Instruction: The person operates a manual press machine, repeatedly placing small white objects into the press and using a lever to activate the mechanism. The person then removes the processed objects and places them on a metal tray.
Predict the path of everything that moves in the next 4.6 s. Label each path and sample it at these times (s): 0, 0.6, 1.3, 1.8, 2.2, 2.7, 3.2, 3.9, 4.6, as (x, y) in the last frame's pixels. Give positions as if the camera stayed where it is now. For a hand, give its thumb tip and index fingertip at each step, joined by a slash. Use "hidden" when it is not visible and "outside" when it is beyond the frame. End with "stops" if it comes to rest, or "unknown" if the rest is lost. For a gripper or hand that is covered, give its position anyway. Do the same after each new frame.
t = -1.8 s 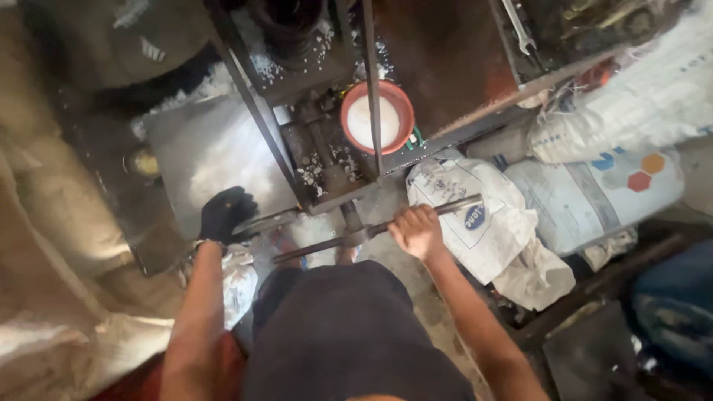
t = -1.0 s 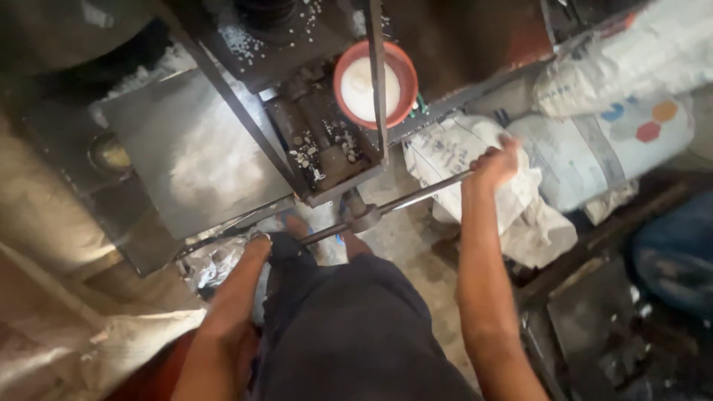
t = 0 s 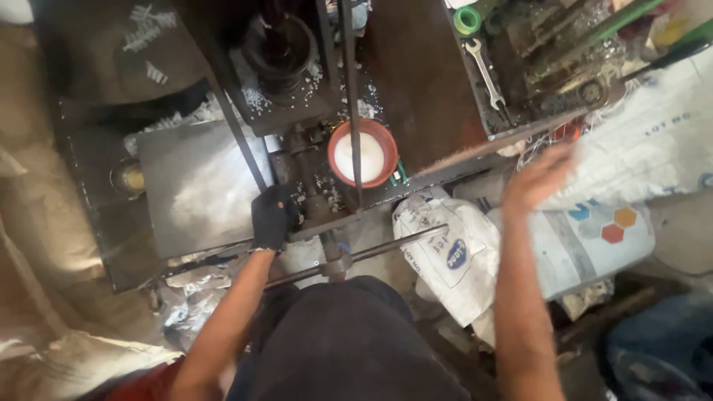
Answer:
black-handled control lever: hidden (654, 29) (644, 34) (650, 42) (667, 96) (672, 92) hidden hidden hidden
right hand: (558, 151)/(575, 142) outside outside outside (672, 57)/(669, 59) (674, 55)/(675, 49) unknown

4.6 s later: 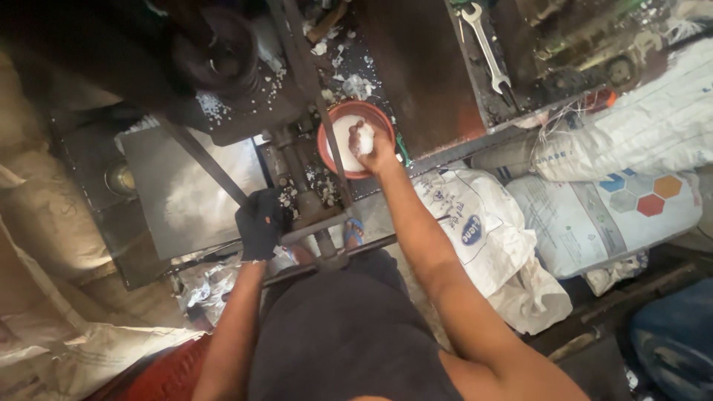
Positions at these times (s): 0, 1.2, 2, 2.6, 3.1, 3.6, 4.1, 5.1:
handful of white plastic granules: (364, 138) (270, 20) (237, 54) (214, 71) stops
right hand: (366, 121)/(362, 125) outside outside outside (235, 99)/(235, 65) (232, 102)/(238, 71) (232, 105)/(226, 68) (493, 85)/(504, 82)

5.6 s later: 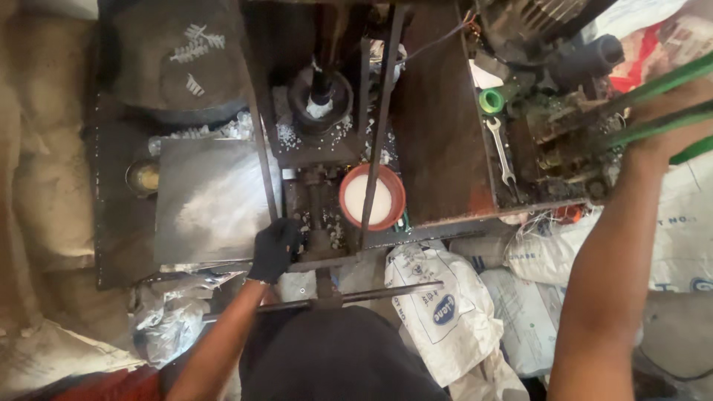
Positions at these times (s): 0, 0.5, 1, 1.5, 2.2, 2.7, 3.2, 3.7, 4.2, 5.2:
steel T-bar screw handle: (328, 301) (328, 301) (328, 301) (328, 301) (328, 301) (328, 301) (327, 312) (330, 309) (317, 315) (327, 308)
black-handled control lever: (663, 134) (654, 137) (661, 176) (664, 203) (646, 145) (640, 147) hidden hidden hidden hidden
left hand: (294, 224)/(297, 226) (291, 230)/(294, 226) (291, 227)/(293, 223) (293, 233)/(294, 228) (293, 234)/(294, 231) (286, 248)/(280, 235) (250, 327)/(243, 326) (251, 322)/(242, 320) (254, 312)/(262, 313) (294, 181)/(286, 171)
right hand: (658, 80)/(660, 92) (647, 90)/(645, 96) (640, 157)/(645, 163) (670, 179)/(665, 187) (645, 101)/(637, 117) (649, 98)/(635, 108) (501, 254)/(506, 253) (459, 275)/(447, 291) (224, 351)/(224, 350) (337, 171)/(332, 172)

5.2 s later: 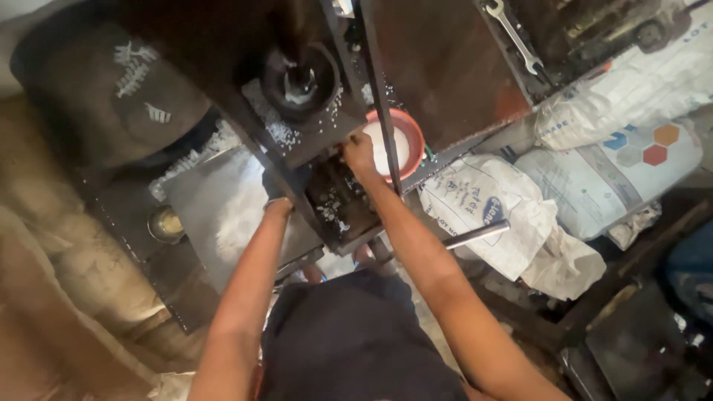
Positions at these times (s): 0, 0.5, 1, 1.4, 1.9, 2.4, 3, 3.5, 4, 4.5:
steel mold block with pins: hidden (265, 155) (219, 237) (229, 241) (226, 234) (226, 234) (227, 238) (243, 246) (250, 234) (257, 226)
flat metal scraper blade: (299, 263) (299, 263) (299, 263) (281, 275) (284, 219) (288, 240) (295, 268) stops
left hand: (303, 163)/(288, 154) (263, 170)/(250, 153) (228, 254)/(204, 244) (228, 289)/(228, 280) (268, 247)/(255, 234) (284, 174)/(283, 163) (250, 257)/(213, 215) (230, 227)/(245, 220) (272, 247)/(244, 203) (274, 237)/(256, 201)
right hand: (343, 135)/(338, 138) (336, 142)/(335, 139) (263, 270)/(262, 244) (239, 263)/(256, 216) (285, 265)/(283, 251) (343, 207)/(345, 200) (345, 207)/(347, 201) (344, 208)/(346, 201) stops

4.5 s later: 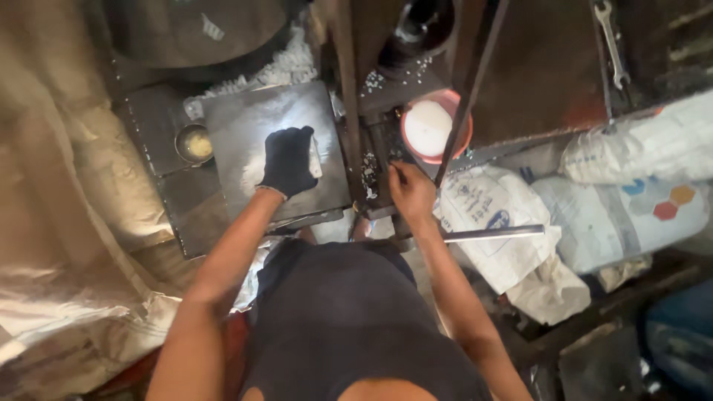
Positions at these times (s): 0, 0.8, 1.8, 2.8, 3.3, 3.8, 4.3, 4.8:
steel mold block with pins: (306, 158) (268, 166) (245, 171) (266, 174) (266, 174) (265, 164) (275, 152) (328, 93)
flat metal scraper blade: (310, 221) (310, 221) (310, 221) (312, 182) (313, 158) (301, 218) stops
left hand: (315, 176)/(309, 134) (253, 140)/(249, 136) (274, 184)/(237, 162) (344, 128)/(339, 113) (310, 174)/(299, 160) (245, 175)/(239, 161) (286, 174)/(265, 145) (336, 111)/(309, 78)
right hand: (393, 167)/(395, 161) (282, 171)/(283, 176) (267, 154)/(235, 133) (395, 171)/(397, 169) (354, 197)/(352, 189) (276, 177)/(299, 151) (347, 190)/(345, 186) (393, 156)/(398, 157)

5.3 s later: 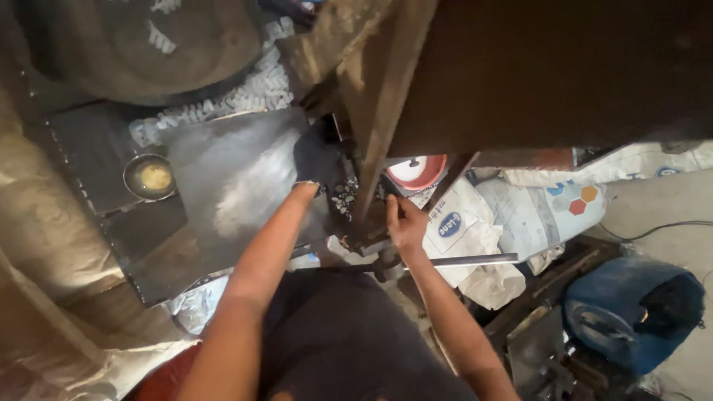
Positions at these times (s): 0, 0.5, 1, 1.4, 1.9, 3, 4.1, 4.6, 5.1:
steel T-bar screw handle: (388, 265) (388, 265) (387, 266) (387, 271) (389, 263) (406, 275) stops
steel mold block with pins: (334, 131) (350, 143) (365, 154) stops
left hand: (346, 143)/(331, 120) (302, 171)/(304, 167) (294, 273)/(292, 271) (301, 298)/(289, 286) (326, 302)/(309, 299) (370, 217)/(375, 209) (365, 209)/(369, 204) (369, 211)/(373, 207) (372, 211)/(375, 207)
right hand: (391, 197)/(393, 203) (422, 250)/(425, 247) (395, 238)/(381, 245) (517, 241)/(502, 228) (490, 214)/(492, 215) outside outside outside outside

